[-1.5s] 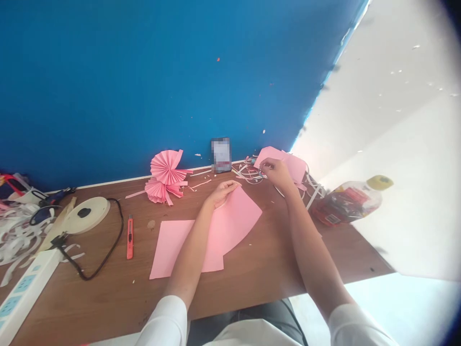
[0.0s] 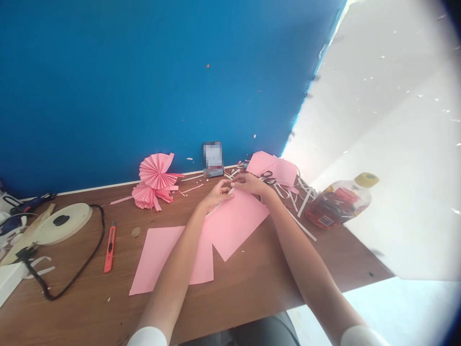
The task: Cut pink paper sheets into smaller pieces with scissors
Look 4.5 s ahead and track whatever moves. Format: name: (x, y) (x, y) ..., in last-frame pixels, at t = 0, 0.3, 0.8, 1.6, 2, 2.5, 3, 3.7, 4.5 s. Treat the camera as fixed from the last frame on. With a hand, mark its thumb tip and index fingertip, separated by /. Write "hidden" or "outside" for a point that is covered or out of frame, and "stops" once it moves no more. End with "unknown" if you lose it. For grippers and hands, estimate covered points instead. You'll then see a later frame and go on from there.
pink paper sheet: (235, 221) (240, 215) (243, 207) (250, 207) (247, 207) (243, 207) (242, 207) (244, 213) (238, 210)
left hand: (235, 197)/(234, 183) (231, 195)/(233, 192) (223, 192)/(223, 193) (223, 186)/(224, 191) (223, 187)/(225, 188) (221, 185)/(222, 186) (219, 184)/(221, 187) (219, 187)/(219, 191) (208, 179)/(210, 179)
right hand: (233, 185)/(232, 183) (244, 182)/(241, 177) (254, 178)/(253, 175) (227, 187)/(226, 186) (227, 185)/(226, 187) (227, 185)/(225, 185) (223, 186)/(222, 186) (222, 190)/(222, 191) (231, 179)/(229, 181)

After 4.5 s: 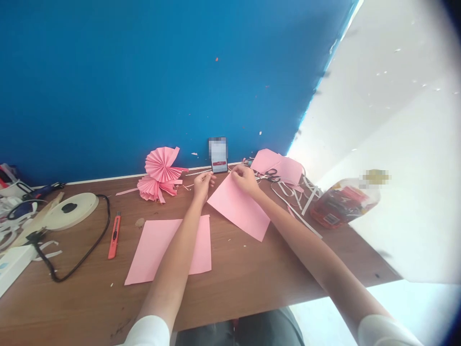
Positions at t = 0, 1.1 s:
pink paper sheet: (241, 205) (241, 190)
right hand: (235, 174)/(233, 176) (234, 161)/(235, 163)

